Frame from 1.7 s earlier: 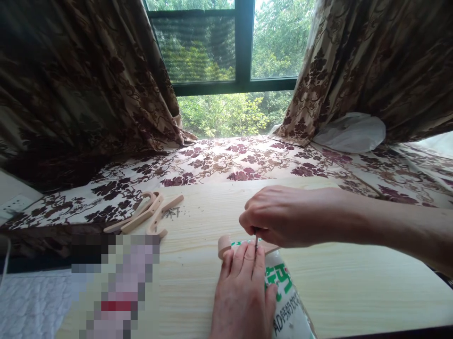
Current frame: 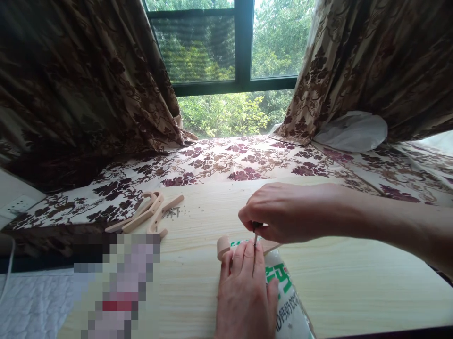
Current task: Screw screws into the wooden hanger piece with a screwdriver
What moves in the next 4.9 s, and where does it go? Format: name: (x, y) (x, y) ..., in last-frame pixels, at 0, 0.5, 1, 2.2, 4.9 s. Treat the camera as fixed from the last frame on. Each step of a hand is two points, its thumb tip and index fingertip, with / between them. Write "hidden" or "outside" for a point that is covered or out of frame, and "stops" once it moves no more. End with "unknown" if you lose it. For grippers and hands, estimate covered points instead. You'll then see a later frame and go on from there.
black-handled screwdriver: (256, 227) (260, 221) (258, 219) (300, 225) hidden
right hand: (267, 225)/(259, 234) (267, 223)/(253, 223) (264, 222)/(258, 225) (306, 237)/(290, 219) unknown

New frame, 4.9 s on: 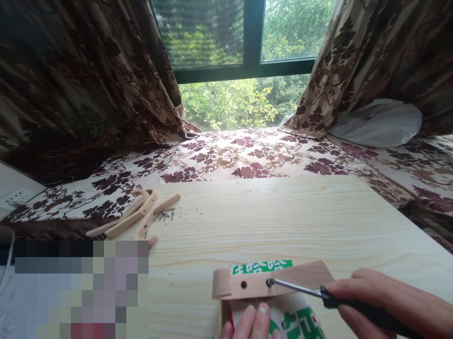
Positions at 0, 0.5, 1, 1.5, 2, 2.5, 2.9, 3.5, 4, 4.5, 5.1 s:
black-handled screwdriver: hidden hidden hidden (307, 275) (279, 268) (279, 260) (276, 269) (277, 283) (280, 277) (282, 259) (279, 276)

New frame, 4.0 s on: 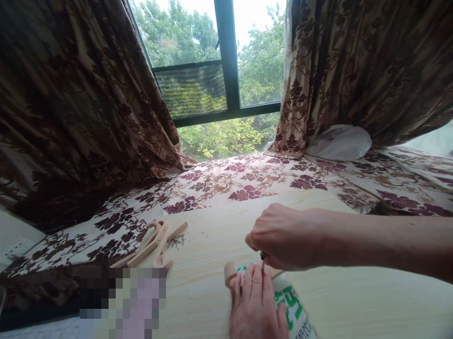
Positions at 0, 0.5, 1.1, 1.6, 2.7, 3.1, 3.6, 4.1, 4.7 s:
black-handled screwdriver: (263, 256) (264, 247) (263, 256) (262, 263) (267, 260) (267, 255) (268, 262) (267, 264) (259, 266)
left hand: (275, 297)/(268, 269) (280, 300)/(268, 269) (286, 302)/(269, 268) (281, 298)/(270, 272) (275, 300)/(269, 269) (275, 299)/(269, 268) (279, 302)/(271, 271) (281, 301)/(271, 270) (275, 300)/(270, 272)
right hand: (272, 253)/(271, 256) (270, 249)/(264, 250) (271, 255)/(272, 259) (268, 258)/(271, 261) (277, 254)/(276, 260) (272, 255)/(270, 258) (276, 258)/(276, 262) (279, 259)/(278, 264) (265, 258)/(268, 261)

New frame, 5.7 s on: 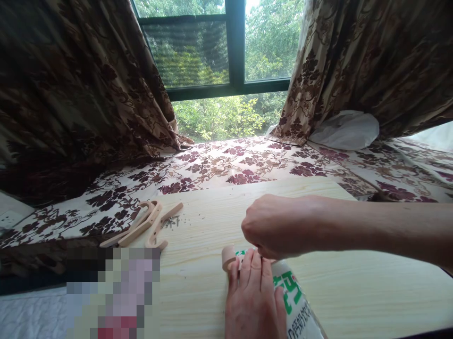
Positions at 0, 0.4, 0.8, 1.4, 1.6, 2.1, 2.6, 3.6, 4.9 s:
black-handled screwdriver: (259, 251) (259, 250) (262, 247) (266, 242) (268, 246) (267, 245) (266, 250) stops
left hand: (270, 285)/(268, 257) (274, 284)/(268, 256) (274, 285)/(268, 253) (275, 287)/(267, 254) (276, 287)/(268, 255) (277, 287)/(268, 255) (277, 289)/(267, 256) (284, 296)/(270, 258) unknown
right hand: (264, 245)/(268, 248) (264, 243)/(267, 246) (266, 239)/(266, 244) (275, 242)/(275, 245) (278, 243)/(272, 246) (281, 239)/(277, 245) (277, 247)/(279, 246) (280, 247)/(282, 251) (272, 251)/(267, 244)

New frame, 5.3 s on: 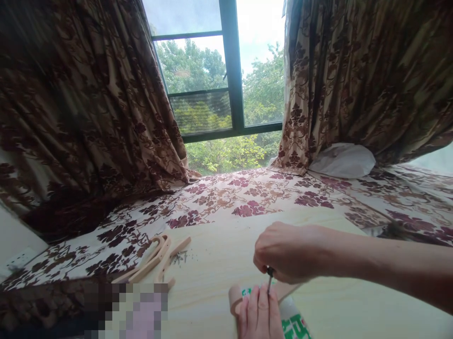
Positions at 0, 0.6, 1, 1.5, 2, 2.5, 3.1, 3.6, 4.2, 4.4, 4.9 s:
black-handled screwdriver: (270, 272) (279, 274) (275, 272) (275, 276) (272, 269) (268, 271) (269, 261) (269, 258) (270, 268) (267, 261) (270, 266)
left hand: (276, 309)/(272, 290) (300, 337)/(277, 290) (300, 337)/(276, 291) (288, 327)/(272, 291) (282, 324)/(273, 291) outside/(276, 291) outside/(277, 291) outside/(277, 291) (300, 333)/(277, 291) (302, 337)/(278, 292) outside/(279, 295)
right hand: (279, 270)/(267, 276) (288, 274)/(273, 277) (283, 279)/(267, 276) (283, 283)/(261, 276) (278, 275)/(261, 274) (270, 272)/(266, 276) (270, 268)/(272, 266) (269, 266)/(273, 262) (273, 273)/(270, 273) (264, 275)/(271, 267) (269, 279)/(271, 276)

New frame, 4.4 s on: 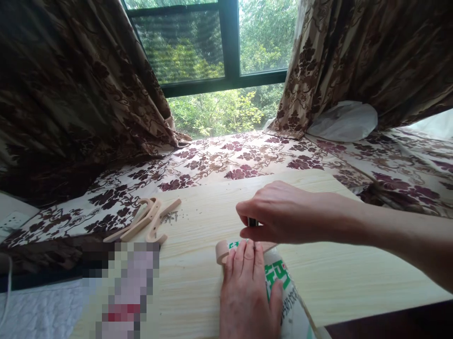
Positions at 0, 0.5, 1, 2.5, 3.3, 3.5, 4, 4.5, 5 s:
black-handled screwdriver: (253, 222) (256, 227) (260, 221) (252, 239) (259, 232) (260, 229) (255, 235) (254, 242) (253, 245)
right hand: (249, 235)/(256, 227) (254, 239)/(256, 236) (262, 230)/(257, 232) (262, 234)/(267, 240) (266, 236)/(252, 235) (266, 236)/(253, 233) (264, 235)/(258, 238) (261, 239)/(268, 248) (260, 245)/(268, 249)

